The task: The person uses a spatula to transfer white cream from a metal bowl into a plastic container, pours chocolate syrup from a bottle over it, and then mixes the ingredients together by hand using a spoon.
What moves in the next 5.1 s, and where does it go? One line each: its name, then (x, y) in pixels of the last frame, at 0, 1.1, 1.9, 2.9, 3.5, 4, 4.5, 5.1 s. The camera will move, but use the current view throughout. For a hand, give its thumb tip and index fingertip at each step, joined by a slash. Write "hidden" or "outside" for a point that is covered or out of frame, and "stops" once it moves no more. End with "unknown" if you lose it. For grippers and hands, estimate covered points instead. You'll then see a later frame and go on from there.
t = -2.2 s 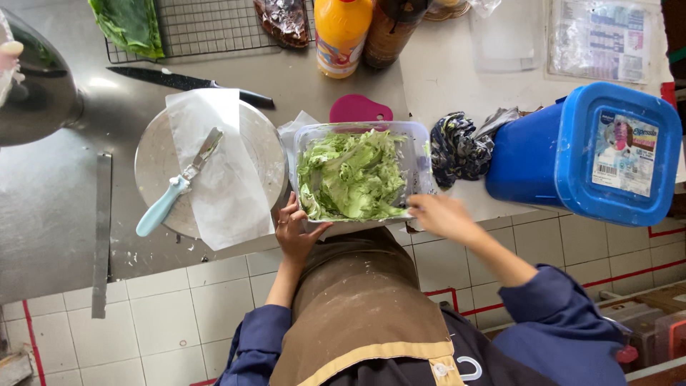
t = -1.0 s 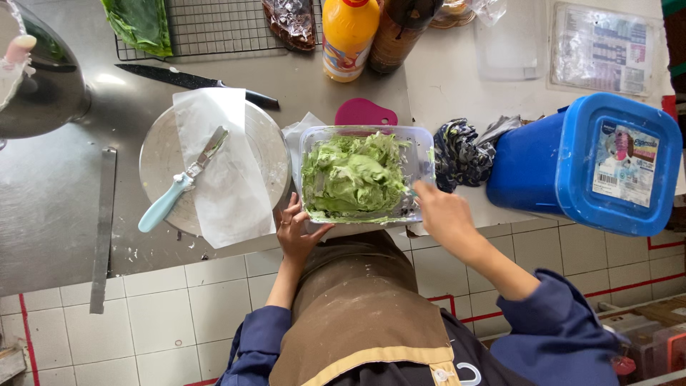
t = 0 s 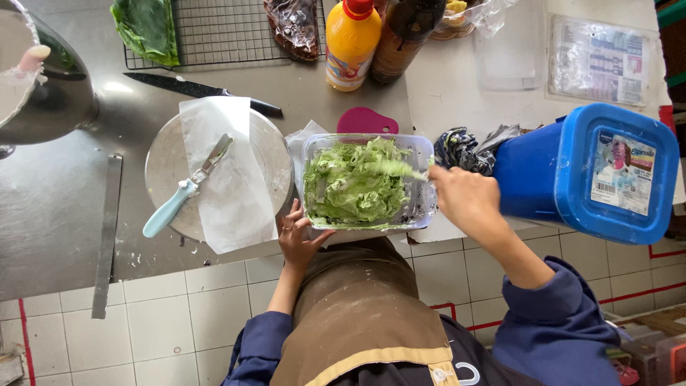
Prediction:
spoon with light blue handle: (414, 173) (396, 221) (377, 202) (400, 185) (382, 197) (388, 193) (394, 162) (346, 165)
right hand: (439, 188)/(433, 184) (410, 221)/(409, 216) (387, 209)/(381, 212) (432, 191)/(426, 188) (405, 205)/(391, 186) (402, 196)/(393, 188) (409, 170)/(407, 167) (370, 166)/(362, 163)

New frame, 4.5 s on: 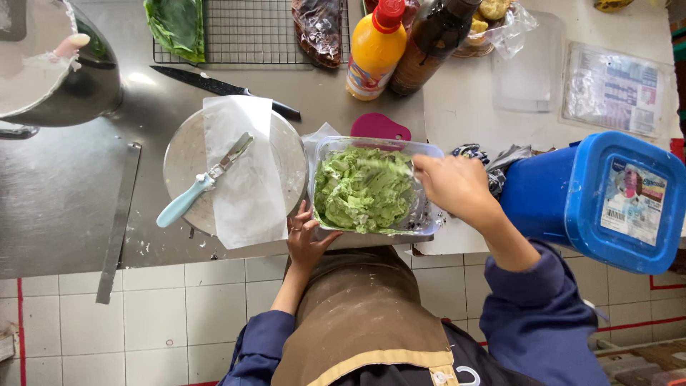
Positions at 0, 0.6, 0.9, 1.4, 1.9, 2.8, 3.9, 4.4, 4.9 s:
clear plastic container of green cream: (377, 187) (377, 185) (377, 184) (376, 185) (376, 184) (368, 170) stops
spoon with light blue handle: (406, 168) (358, 168) (386, 159) (399, 148) (422, 216) (403, 200) (399, 190) stops
dark patterned cloth: (480, 163) (480, 163) (480, 163) (480, 163) (480, 163) (480, 163) (481, 167) (508, 213) (506, 203)
left hand: (340, 231)/(317, 222) (340, 229)/(317, 222) (339, 229)/(316, 223) (340, 230)/(316, 221) (340, 229)/(316, 220) (333, 225)/(316, 217) (325, 252)/(301, 233) (458, 258)/(467, 230) (456, 234)/(470, 223)
right hand: (421, 178)/(418, 174) (382, 171)/(373, 167) (407, 162)/(398, 158) (415, 143)/(414, 144) (432, 214)/(440, 220) (419, 208)/(417, 213) (464, 191)/(466, 188) (488, 226)/(489, 217) (498, 205)/(477, 204)

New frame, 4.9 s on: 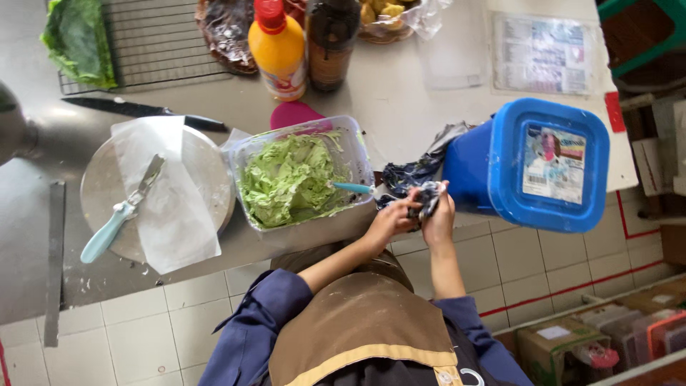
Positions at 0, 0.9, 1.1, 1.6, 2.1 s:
dark patterned cloth: (416, 184) (398, 173) (397, 177) stops
left hand: (410, 218)/(422, 205) (399, 182)/(413, 200) (380, 181)/(405, 190) (389, 174)/(409, 191) (394, 183)/(408, 206)
right hand: (443, 183)/(424, 186) (405, 209)/(402, 193) (410, 200)/(408, 193) (398, 205)/(411, 181) (403, 216)/(402, 209)

